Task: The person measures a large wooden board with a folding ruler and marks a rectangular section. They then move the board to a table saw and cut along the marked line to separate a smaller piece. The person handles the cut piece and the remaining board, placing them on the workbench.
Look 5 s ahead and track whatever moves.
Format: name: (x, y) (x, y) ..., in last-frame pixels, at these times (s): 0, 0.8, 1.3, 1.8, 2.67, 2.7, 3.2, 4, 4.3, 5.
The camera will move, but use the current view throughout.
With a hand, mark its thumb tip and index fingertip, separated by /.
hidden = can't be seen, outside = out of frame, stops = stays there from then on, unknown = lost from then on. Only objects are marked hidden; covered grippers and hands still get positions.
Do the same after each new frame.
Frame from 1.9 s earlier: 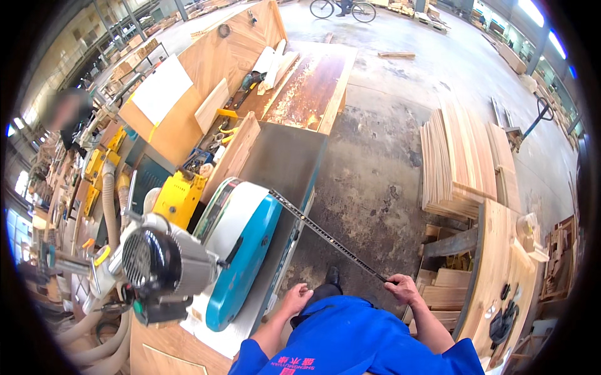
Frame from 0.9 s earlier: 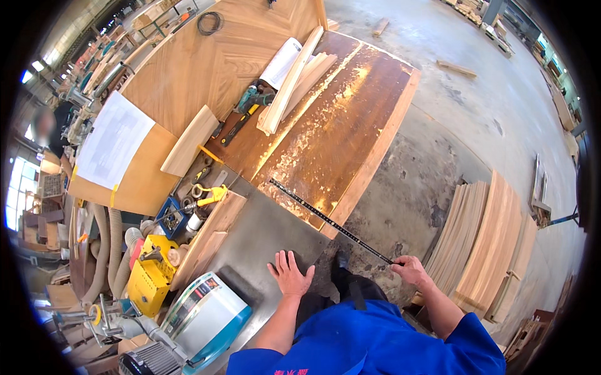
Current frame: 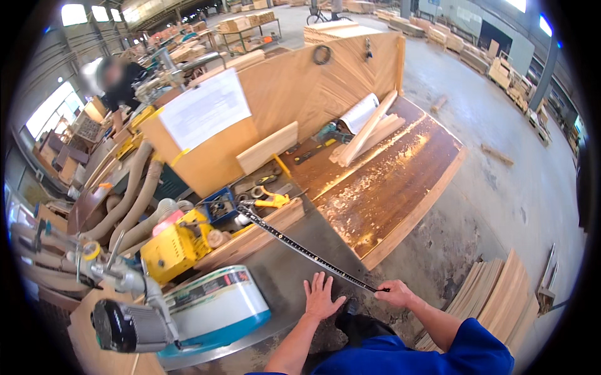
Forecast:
black tape measure: (308, 255) outside outside outside (104, 360) (106, 359) (123, 371) outside outside outside
left hand: (344, 297)/(330, 278) outside outside outside outside outside (107, 368)/(101, 359) stops
right hand: (377, 295)/(378, 295) outside outside outside outside outside outside outside stops

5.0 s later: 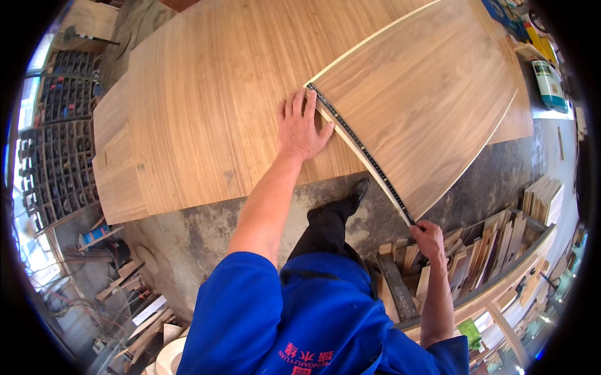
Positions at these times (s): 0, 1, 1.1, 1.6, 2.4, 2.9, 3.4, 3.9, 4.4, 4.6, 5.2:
black tape measure: (364, 153) (376, 171) (377, 172) (376, 171) (375, 170) (376, 170) (377, 171) (375, 170) (369, 164) (367, 162) (400, 128)
left hand: (329, 123)/(312, 92) (318, 119)/(302, 89) stops

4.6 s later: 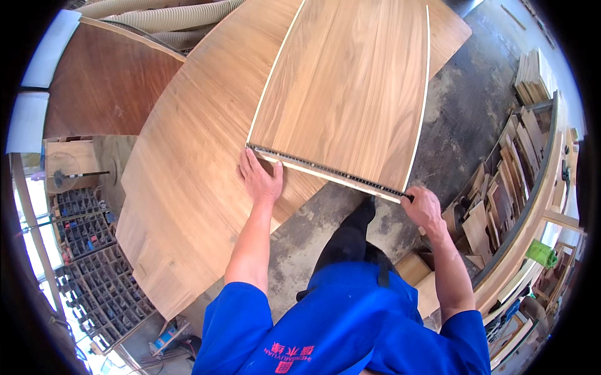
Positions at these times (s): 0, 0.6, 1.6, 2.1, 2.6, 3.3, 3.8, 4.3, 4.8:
black tape measure: (331, 171) (342, 124) (349, 64) (338, 17) outside outside outside (267, 51) (240, 79)
rectangular wooden panel with pale edging: (349, 86) (349, 86) (345, 62) (360, 45) (411, 23) outside (294, 46) (330, 127) (330, 127)
left hand: (278, 163)/(247, 149) (276, 166)/(246, 152) (386, 169)/(355, 141) (403, 161)/(397, 117) (453, 249)/(428, 169) outside outside/(222, 15) (277, 58)/(254, 63) (279, 54)/(259, 62)
right hand: (405, 199)/(409, 196) (407, 190)/(408, 192) (399, 148)/(397, 155) (418, 124)/(416, 137) (503, 78)/(489, 93) outside/(378, 1) (387, 4)/(386, 13) (345, 22)/(351, 26) (292, 28)/(298, 30)

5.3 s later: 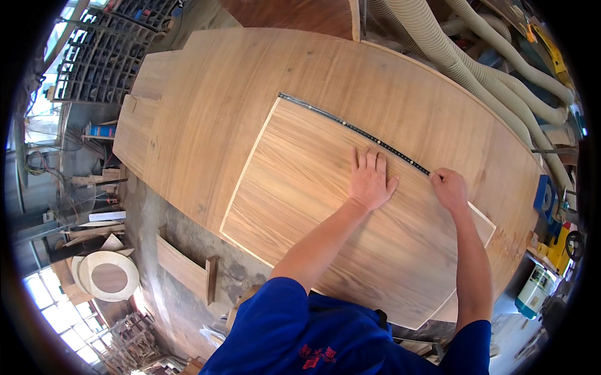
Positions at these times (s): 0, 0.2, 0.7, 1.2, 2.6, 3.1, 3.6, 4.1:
black tape measure: (358, 131) (358, 129) (395, 149) (407, 152) (403, 153) (434, 177) (443, 184) (447, 187)
left hand: (397, 176)/(381, 153) (395, 173)/(380, 151) (401, 192)/(384, 170) (399, 191)/(383, 169) (399, 192)/(383, 169) (392, 190)/(377, 168) (388, 186)/(372, 165) (386, 185)/(370, 165)
right hand: (435, 176)/(437, 179) (434, 173)/(434, 176) (482, 212)/(483, 211) (488, 215)/(489, 215) (488, 215)/(489, 214) (494, 225)/(493, 224) stops

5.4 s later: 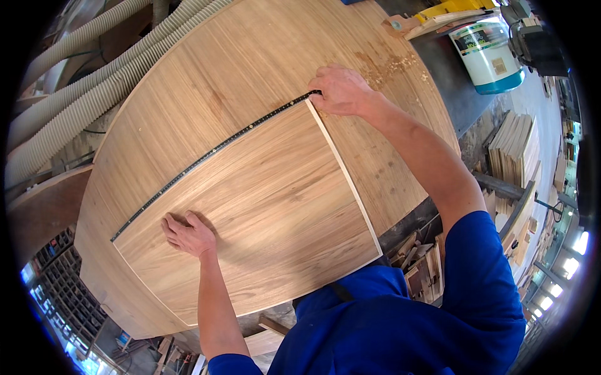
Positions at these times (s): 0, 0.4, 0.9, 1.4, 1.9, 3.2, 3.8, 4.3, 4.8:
black tape measure: (214, 150) (215, 150) (214, 150) (204, 157) (193, 190) (261, 273) stops
left hand: (187, 212)/(166, 215) (187, 212)/(166, 215) (187, 212)/(166, 216) (192, 211)/(173, 212) (197, 205)/(174, 206) (258, 287)/(264, 281) (259, 283)/(267, 280) stops
right hand: (315, 96)/(319, 92) (316, 95)/(319, 92) (315, 95)/(317, 92) (319, 94)/(321, 89) (365, 159)/(368, 153) (394, 216)/(396, 210) (392, 216)/(393, 208) stops

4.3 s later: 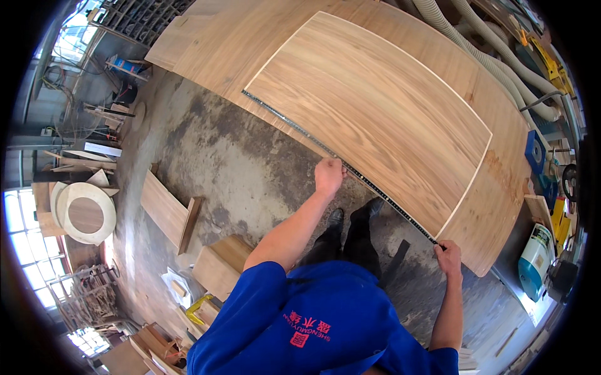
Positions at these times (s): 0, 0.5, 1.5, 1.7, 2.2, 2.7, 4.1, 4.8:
black tape measure: (345, 164) (343, 164) (365, 184) (368, 186) (369, 187) (367, 186) (360, 178) (350, 167)
left hand: (339, 159)/(340, 165) (337, 161)/(338, 165) (332, 153)/(327, 161) (331, 153)/(327, 160) (328, 153)/(324, 158) (327, 153)/(325, 158) (326, 181)/(326, 187) (333, 158)/(332, 165)

